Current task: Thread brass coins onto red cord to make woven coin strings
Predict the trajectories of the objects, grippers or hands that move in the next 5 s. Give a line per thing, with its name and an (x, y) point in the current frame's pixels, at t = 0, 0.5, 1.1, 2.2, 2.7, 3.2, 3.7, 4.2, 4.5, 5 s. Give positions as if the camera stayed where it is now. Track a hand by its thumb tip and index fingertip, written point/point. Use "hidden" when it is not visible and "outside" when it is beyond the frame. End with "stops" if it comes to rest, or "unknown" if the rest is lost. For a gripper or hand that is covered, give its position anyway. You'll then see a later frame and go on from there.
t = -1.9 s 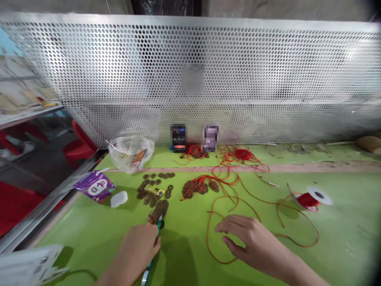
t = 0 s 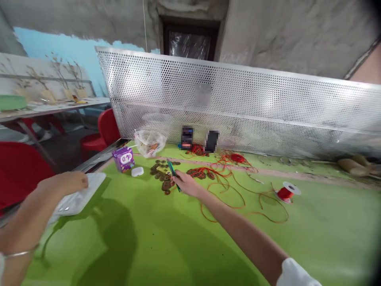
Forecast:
green utility knife: (174, 175) (210, 178) (226, 189) (229, 189) (231, 192) (226, 192) (179, 176) (204, 154) (211, 160) (224, 173)
string of coins on red cord: (170, 185) (168, 185) (168, 185) (168, 185) (168, 185) (168, 185) (168, 185) (184, 178) (182, 182) (184, 185)
yellow lighter: (164, 171) (164, 171) (188, 159) (193, 164) stops
pile of loose brass coins: (162, 173) (162, 173) (162, 173) (168, 174) (164, 171) (167, 171) stops
right hand: (171, 177)/(172, 181) (209, 180)/(207, 187) (226, 194)/(221, 196) (227, 196)/(224, 198) (230, 199)/(226, 198) (219, 201)/(222, 201) (180, 186)/(178, 182) (192, 162)/(199, 162) (208, 170)/(208, 169) (225, 184)/(224, 182)

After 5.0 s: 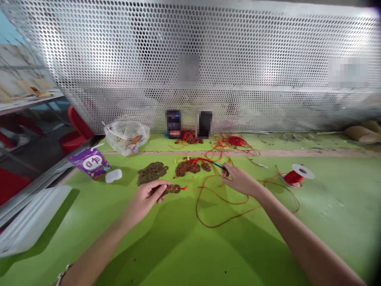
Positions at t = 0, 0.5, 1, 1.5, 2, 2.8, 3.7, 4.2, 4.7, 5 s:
green utility knife: (221, 167) (228, 177) stops
string of coins on red cord: (173, 189) (178, 194) (178, 197) (188, 209) (181, 234) (179, 235) (171, 235) (173, 216) (184, 219) (185, 220)
left hand: (168, 187)/(172, 186) (173, 190)/(176, 193) (173, 191)/(177, 194) (187, 207)/(187, 207) (186, 213)/(183, 221) (187, 215)/(183, 221) (181, 215)/(178, 223) (176, 202)/(173, 207) (182, 208)/(180, 213) (183, 209)/(181, 212)
right hand: (223, 178)/(222, 176) (192, 193)/(185, 192) (191, 197)/(191, 200) (189, 201)/(189, 205) (201, 214)/(204, 217) (198, 198)/(198, 201) (198, 207)/(195, 204) (205, 190)/(201, 191) (185, 204)/(184, 205) (185, 208)/(183, 207)

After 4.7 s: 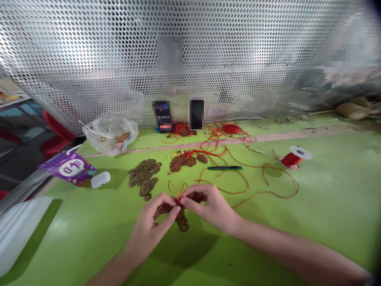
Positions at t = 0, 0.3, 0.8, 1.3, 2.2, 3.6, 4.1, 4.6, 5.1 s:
string of coins on red cord: (182, 218) (183, 218) (192, 203) (191, 207) (193, 203) (192, 205) (194, 211) (189, 209) (193, 212)
left hand: (178, 207)/(176, 213) (179, 208)/(178, 211) (174, 210)/(181, 209) (171, 210)/(176, 216) (170, 207)/(177, 206) (169, 209)/(175, 209) (173, 205)/(168, 206) (177, 209)/(178, 210) (172, 213)/(176, 217)
right hand: (180, 203)/(179, 204) (181, 207)/(179, 205) (184, 212)/(184, 209) (183, 219)/(184, 216) (178, 209)/(181, 208) (177, 212)/(182, 211) (185, 198)/(188, 206) (182, 207)/(185, 210) (180, 219)/(185, 218)

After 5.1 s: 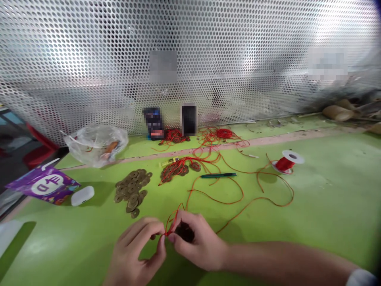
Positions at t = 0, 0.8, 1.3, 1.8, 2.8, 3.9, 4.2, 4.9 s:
left hand: (160, 235)/(165, 239) (159, 240)/(164, 247) (161, 236)/(168, 236) (164, 234)/(166, 236) (161, 238)/(166, 236) (159, 235)/(166, 238) (158, 236)/(164, 236) (165, 240)/(160, 260)

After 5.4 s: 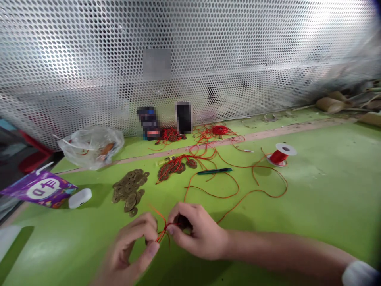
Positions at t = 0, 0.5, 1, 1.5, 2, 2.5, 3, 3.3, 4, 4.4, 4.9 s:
string of coins on red cord: (182, 222) (183, 218) (187, 211) (181, 223) (181, 224) (179, 225) (181, 224) (180, 229) (180, 228) (181, 225) (179, 232)
left hand: (155, 237)/(147, 258) (155, 222)/(147, 238) (144, 209)/(138, 216) (161, 228)/(166, 228) (161, 228)/(163, 230) (158, 229)/(163, 235) (157, 232)/(161, 238) (153, 234)/(157, 243) (156, 233)/(161, 242) (156, 234)/(165, 236) (156, 238)/(167, 240)
right hand: (170, 235)/(171, 233) (172, 226)/(174, 225) (175, 217)/(178, 217) (169, 228)/(169, 228) (170, 231)/(168, 229) (169, 232)/(166, 230) (171, 231)/(168, 232) (168, 237)/(167, 237) (170, 239)/(171, 236) (169, 232)/(172, 232) (171, 241)/(170, 239)

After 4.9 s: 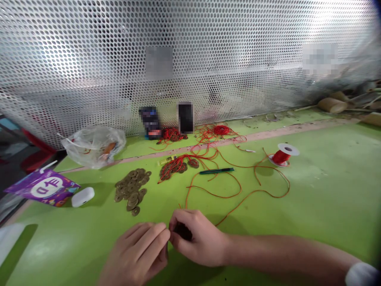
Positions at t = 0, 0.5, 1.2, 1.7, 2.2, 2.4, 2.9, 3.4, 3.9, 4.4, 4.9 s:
string of coins on red cord: (182, 231) (182, 230) (182, 229) (185, 217) (189, 207) (184, 218) (182, 225) (183, 230) (174, 227) (166, 224) (164, 226)
left hand: (160, 236)/(171, 238) (160, 237)/(168, 231) (161, 233)/(164, 233) (159, 225)/(157, 249) (125, 227)/(123, 250) (155, 221)/(154, 220) (163, 228)/(167, 228) (157, 230)/(164, 231) (159, 230)/(161, 238) (157, 237)/(158, 243) (158, 240)/(157, 245)
right hand: (174, 239)/(174, 238) (172, 240)/(173, 237) (172, 236)/(172, 234) (173, 222)/(176, 224) (177, 208)/(180, 212) (173, 223)/(174, 224) (171, 233)/(172, 230) (173, 238)/(171, 237) (172, 234)/(167, 232) (169, 239)/(168, 238) (169, 243)/(165, 238)

